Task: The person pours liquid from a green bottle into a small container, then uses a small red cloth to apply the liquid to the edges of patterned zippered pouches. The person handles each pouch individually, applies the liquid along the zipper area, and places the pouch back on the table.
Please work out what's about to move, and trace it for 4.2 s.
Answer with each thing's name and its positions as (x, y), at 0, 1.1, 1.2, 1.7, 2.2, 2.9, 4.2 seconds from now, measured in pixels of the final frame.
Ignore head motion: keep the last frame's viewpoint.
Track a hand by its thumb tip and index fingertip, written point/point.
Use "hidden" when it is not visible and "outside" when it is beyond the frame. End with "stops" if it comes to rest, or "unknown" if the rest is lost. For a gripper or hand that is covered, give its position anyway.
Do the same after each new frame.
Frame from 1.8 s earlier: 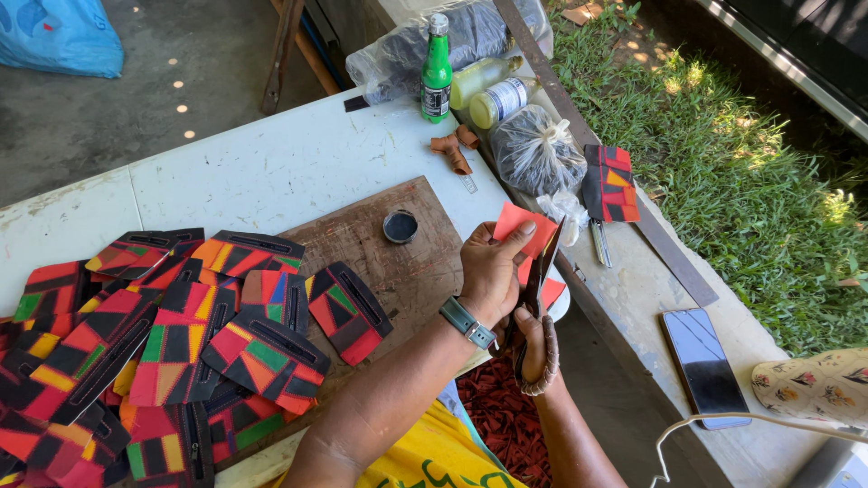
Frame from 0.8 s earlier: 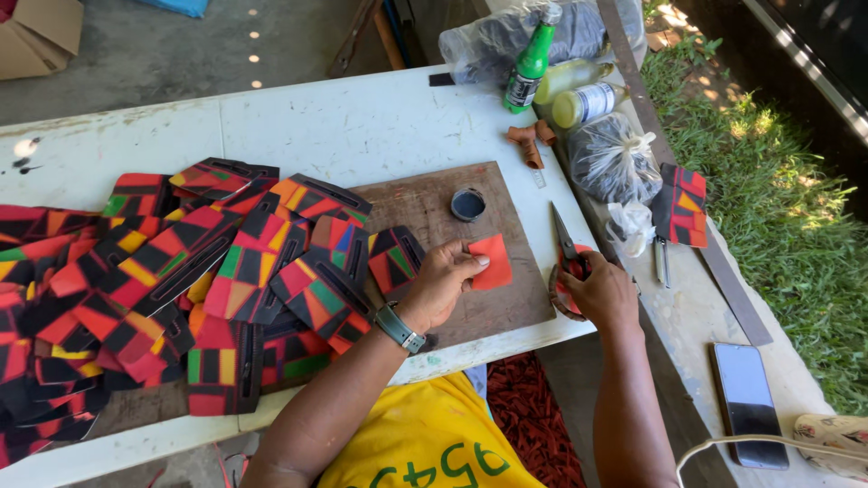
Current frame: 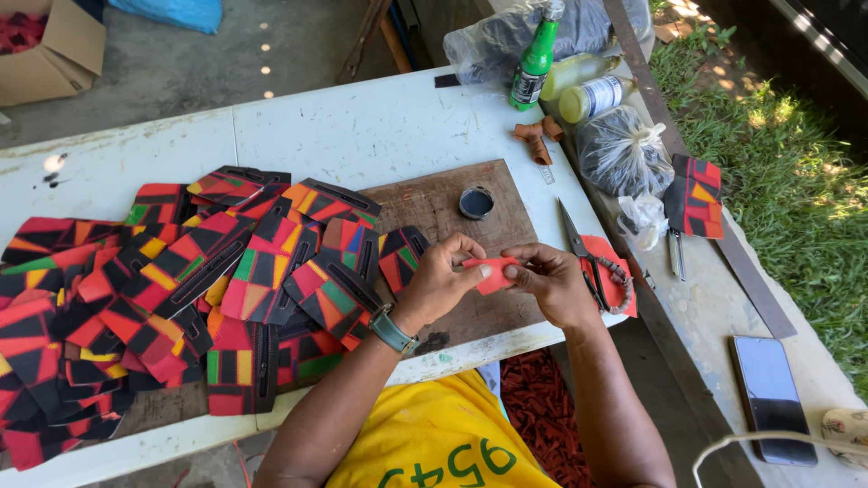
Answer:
small red cloth piece: (492, 274) (497, 265) (498, 265) (512, 255) (507, 241) (502, 238) (481, 240)
left hand: (494, 269)/(487, 254) (477, 255)/(481, 253) (471, 256)/(484, 257) (493, 272)/(498, 250) (502, 259)/(493, 241) (485, 239)/(474, 230) (476, 232)/(469, 201)
right hand: (508, 269)/(505, 253) (515, 259)/(515, 257) (523, 264)/(514, 261) (524, 273)/(527, 250) (530, 241)/(529, 242) (516, 239)/(524, 232) (489, 268)/(491, 260)

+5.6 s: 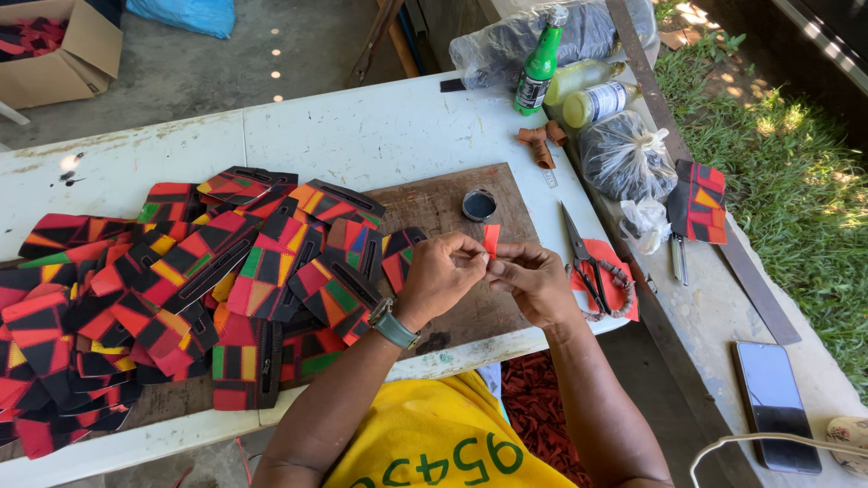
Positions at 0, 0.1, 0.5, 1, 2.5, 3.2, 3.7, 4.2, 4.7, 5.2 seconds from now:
small red cloth piece: (491, 241) (492, 241) (492, 245) (484, 245) (477, 246) stops
left hand: (487, 256)/(483, 253) (486, 256)/(483, 251) (484, 259)/(489, 248) (483, 255)/(483, 251) (473, 231)/(476, 235) (476, 248)/(481, 243) (469, 242)/(471, 233) (477, 249)/(479, 242) (471, 247)/(473, 237) (472, 248)/(468, 235)
right hand: (500, 260)/(493, 250) (499, 257)/(493, 250) (502, 258)/(495, 258) (510, 244)/(497, 238) (485, 270)/(484, 270) (488, 274)/(486, 265) (479, 279)/(481, 270) (486, 260)/(489, 255) (489, 268)/(495, 252) (487, 266)/(488, 246)

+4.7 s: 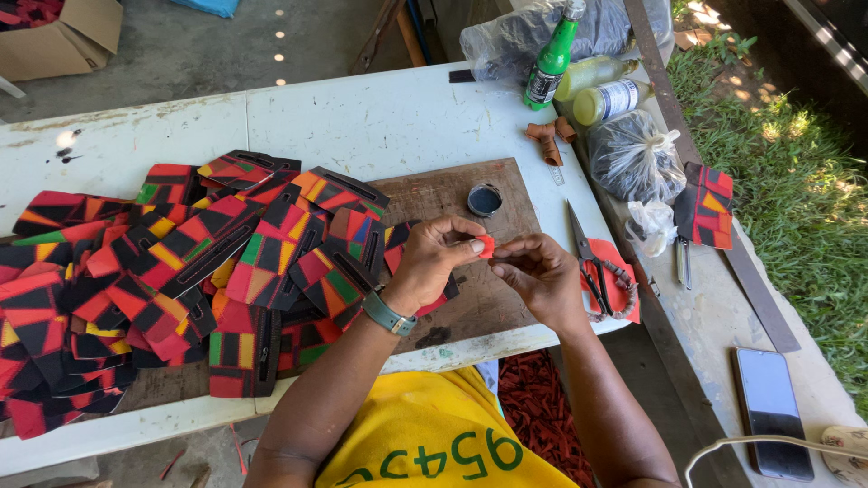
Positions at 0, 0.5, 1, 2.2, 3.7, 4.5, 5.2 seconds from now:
scissors with wrapped handles: (591, 264) (591, 264) (591, 264) (591, 264) (591, 264) (588, 259) (596, 292)
small red cloth piece: (486, 247) (486, 246) (486, 250) (490, 252) (510, 250) (533, 254) (583, 228)
left hand: (480, 244)/(482, 233) (480, 245)/(477, 230) (481, 250)/(479, 234) (483, 253)/(478, 229) (477, 462)/(501, 424) (524, 248)/(527, 252) (575, 226)/(577, 231)
right hand: (497, 266)/(504, 249) (495, 264)/(497, 243) (489, 267)/(494, 258) (506, 255)/(499, 246) (518, 256)/(532, 236) (592, 291)/(614, 258) (572, 305)/(569, 294)

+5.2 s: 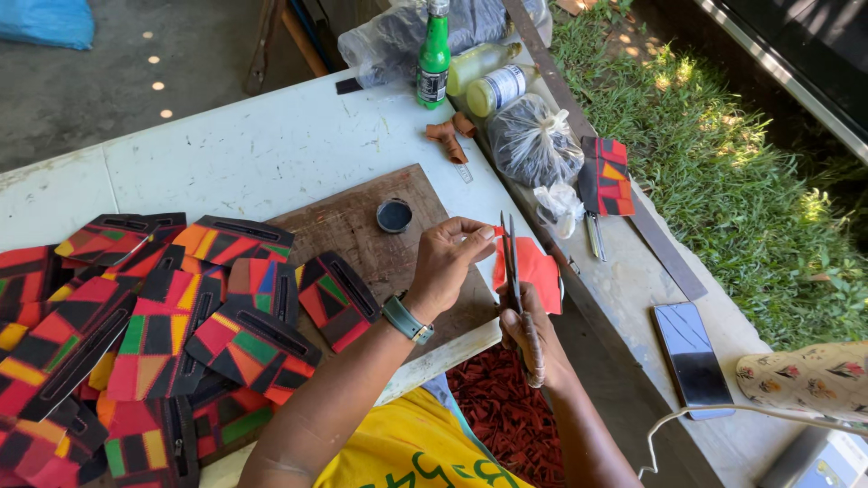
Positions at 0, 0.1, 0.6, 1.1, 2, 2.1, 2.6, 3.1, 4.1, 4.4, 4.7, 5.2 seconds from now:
scissors with wrapped handles: (517, 298) (516, 295) (517, 288) (527, 280) (496, 277) stops
small red cloth piece: (498, 232) (503, 233) (509, 234) (507, 237) (439, 293) (435, 294) (427, 282) (413, 293) (407, 299) (412, 293) (411, 301) (411, 309)
left hand: (489, 231)/(493, 235) (497, 232)/(500, 236) (505, 235)/(506, 237) (497, 238)/(501, 240) (442, 298)/(439, 288) (433, 299)/(430, 289) (405, 302)/(397, 269) (406, 307)/(406, 286) (390, 299)/(400, 305) (404, 308)/(401, 290) (403, 302)/(404, 296) (406, 313)/(405, 306)
right hand: (500, 311)/(499, 297) (499, 309)/(502, 295) (501, 300)/(509, 287) (513, 290)/(522, 276) (445, 299)/(454, 274) (438, 301)/(448, 271) (432, 282)/(426, 260) (429, 287)/(423, 267) (415, 306)/(421, 288) (426, 292)/(429, 273) (422, 300)/(426, 277) (420, 308)/(417, 301)

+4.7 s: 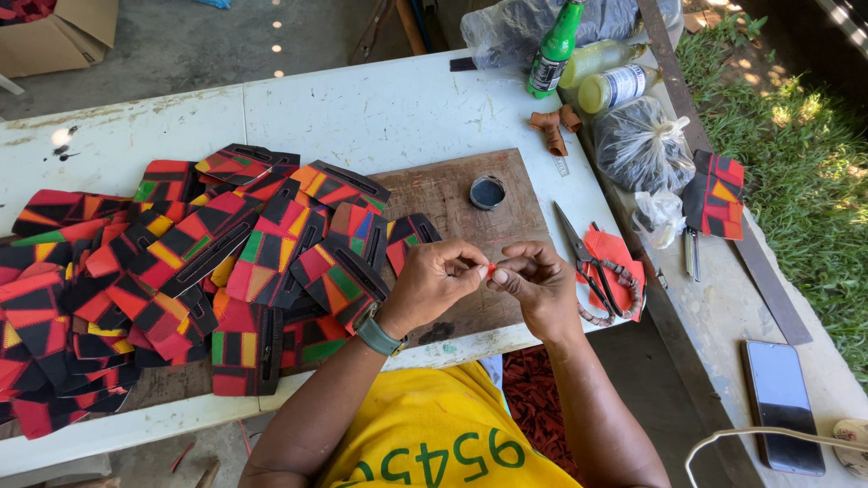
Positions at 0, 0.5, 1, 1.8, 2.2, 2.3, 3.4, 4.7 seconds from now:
small red cloth piece: (491, 271) (488, 280) (466, 284) (478, 181) (482, 184) (483, 184) (518, 155) (517, 156)
patterned zippered pouch: (339, 282) (339, 282) (339, 282) (353, 279) (367, 268) (379, 264) (456, 180) (474, 226)
left hand: (487, 269)/(488, 263) (487, 280)/(486, 274) (460, 283)/(454, 262) (340, 267)/(323, 246) (342, 247)/(338, 228) (355, 251)/(355, 226) (454, 166)/(457, 143) (473, 210)/(481, 182)
right hand: (500, 273)/(506, 253) (495, 282)/(492, 276) (477, 287)/(474, 283) (481, 180)/(483, 178) (483, 183)/(485, 181) (483, 183)/(485, 181) (524, 164)/(528, 155) (526, 170)/(534, 159)

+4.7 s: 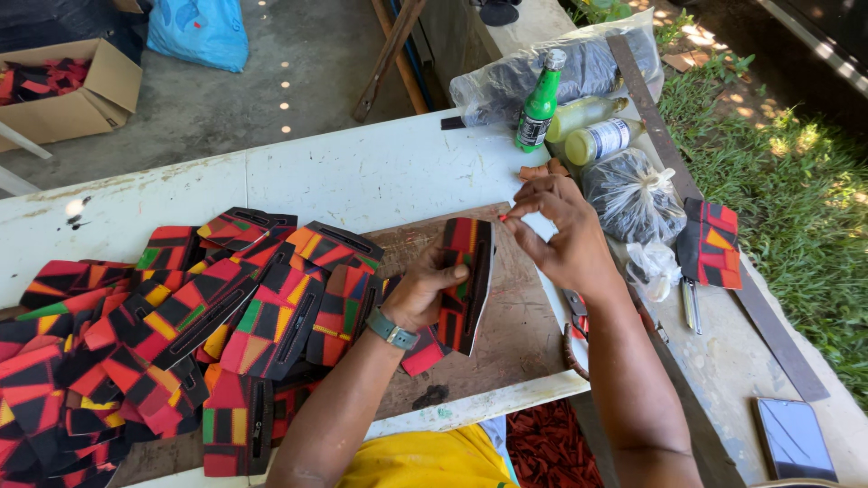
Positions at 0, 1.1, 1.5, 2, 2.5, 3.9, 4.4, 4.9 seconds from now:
small red cloth piece: (502, 218) (471, 244) (473, 246) (497, 225) (503, 237) (474, 241) (489, 247) (488, 308)
patterned zippered pouch: (464, 285) (407, 286) (422, 285) (464, 277) (468, 282) (402, 281) (427, 245) (460, 239)
left hand: (463, 269)/(471, 239) (402, 276)/(396, 261) (419, 271)/(413, 256) (467, 264)/(465, 246) (469, 268)/(471, 246) (395, 290)/(401, 263) (432, 256)/(436, 229) (463, 252)/(471, 226)
right hand: (512, 231)/(519, 221) (473, 241)/(473, 229) (476, 241)/(479, 232) (504, 230)/(536, 210) (508, 245)/(540, 225) (476, 241)/(481, 228) (495, 250)/(521, 239) (495, 308)/(527, 302)

